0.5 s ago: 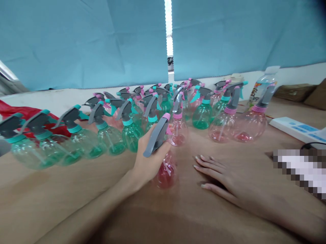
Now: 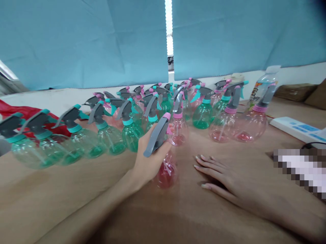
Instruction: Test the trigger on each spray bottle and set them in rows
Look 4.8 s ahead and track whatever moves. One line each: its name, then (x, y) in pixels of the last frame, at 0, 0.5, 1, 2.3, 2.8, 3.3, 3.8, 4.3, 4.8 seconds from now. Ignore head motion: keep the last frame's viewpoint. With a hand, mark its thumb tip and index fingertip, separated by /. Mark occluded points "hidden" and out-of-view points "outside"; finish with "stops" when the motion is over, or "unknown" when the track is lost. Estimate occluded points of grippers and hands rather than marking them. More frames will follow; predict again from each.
pink spray bottle: (164, 161) (164, 162) (164, 162) (164, 161) (163, 162) (163, 162) (172, 163) (200, 160) (212, 138)
right hand: (205, 186)/(195, 168) (205, 185)/(195, 168) (205, 186)/(195, 167) (206, 186)/(196, 168) (206, 187)/(196, 171) (207, 185)/(199, 160) (198, 190)/(191, 159) (193, 195)/(195, 155) (207, 151)/(210, 131)

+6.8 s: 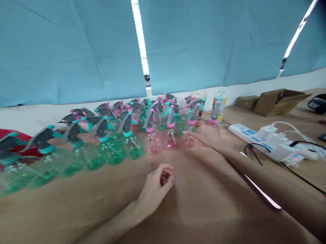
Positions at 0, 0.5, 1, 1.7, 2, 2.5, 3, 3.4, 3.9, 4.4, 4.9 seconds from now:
pink spray bottle: (191, 129) (193, 147) (151, 191) (138, 195) (138, 196) (135, 196) (136, 196) (135, 197) (135, 197) (135, 197) (133, 199)
left hand: (171, 177)/(174, 172) (165, 178)/(168, 175) (162, 184)/(156, 157) (148, 184)/(151, 162) (144, 184)/(147, 173) (142, 183)/(142, 178) (143, 181)/(152, 164) (143, 180)/(153, 162) (142, 182)/(153, 160) (142, 179)/(153, 161) (140, 183)/(142, 177)
right hand: (186, 130)/(194, 125) (189, 152)/(196, 142) (144, 207)/(149, 175) (126, 230)/(136, 188) (142, 221)/(144, 183) (168, 187)/(167, 182) (167, 188)/(165, 176) (167, 192)/(165, 174) stops

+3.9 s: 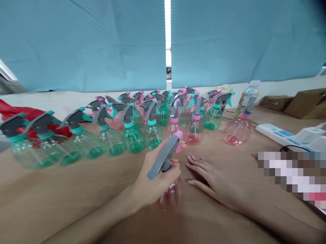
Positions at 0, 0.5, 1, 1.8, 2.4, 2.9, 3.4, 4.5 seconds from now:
pink spray bottle: (169, 180) (169, 180) (169, 181) (169, 179) (168, 177) (167, 176) (167, 175) (167, 172)
left hand: (176, 165)/(186, 145) (176, 163)/(186, 146) (175, 166)/(178, 160) (176, 160)/(178, 140) (175, 160)/(180, 152) (183, 165)/(185, 142) (178, 169)/(181, 140) (171, 161)/(176, 140)

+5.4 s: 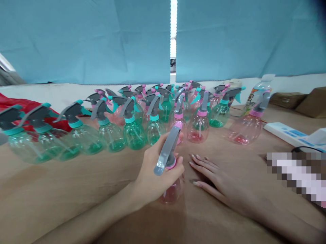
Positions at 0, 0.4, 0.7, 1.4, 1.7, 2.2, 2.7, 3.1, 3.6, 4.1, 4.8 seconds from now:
left hand: (177, 158)/(183, 136) (177, 159)/(182, 137) (176, 159)/(181, 136) (177, 164)/(181, 152) (176, 162)/(182, 147) (177, 159)/(182, 139) (176, 160)/(181, 143) (176, 160)/(181, 141) (177, 159)/(183, 142) (178, 160)/(183, 140) (176, 160)/(182, 145)

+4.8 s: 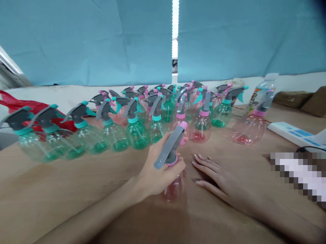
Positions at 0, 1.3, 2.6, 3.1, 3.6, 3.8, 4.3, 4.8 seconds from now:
pink spray bottle: (172, 168) (173, 167) (173, 167) (175, 171) (188, 177) (197, 179) (262, 178) (296, 147)
left hand: (178, 159)/(185, 144) (178, 158)/(183, 140) (179, 156)/(185, 138) (180, 157)/(183, 144) (185, 159)/(187, 145) (188, 158)/(192, 136) (227, 159)/(227, 133) (272, 144)/(253, 115)
right hand: (199, 183)/(192, 163) (199, 183)/(192, 163) (199, 183)/(193, 163) (199, 183)/(193, 163) (200, 187)/(192, 164) (205, 192)/(195, 162) (236, 201)/(220, 161) (242, 167)/(240, 147)

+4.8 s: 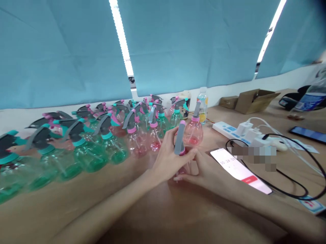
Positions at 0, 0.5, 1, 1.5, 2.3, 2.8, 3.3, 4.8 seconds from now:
pink spray bottle: (180, 158) (178, 136) (176, 130) stops
pink spray bottle: (194, 127) (194, 127) (194, 127) (194, 127) (195, 126) (200, 127) (172, 165) (102, 205)
left hand: (193, 150)/(181, 128) (166, 162)/(167, 154) (167, 165)/(170, 158) (167, 165)/(170, 159) (167, 165)/(170, 159) (168, 165)/(171, 160) (170, 165)/(163, 142) (112, 181)/(116, 170)
right hand: (177, 175)/(178, 155) (178, 145)/(181, 133) (175, 138)/(178, 126) (176, 137)/(178, 124) (190, 133)/(194, 121) (194, 133)/(200, 124) (163, 180)/(164, 153) (151, 194)/(151, 171)

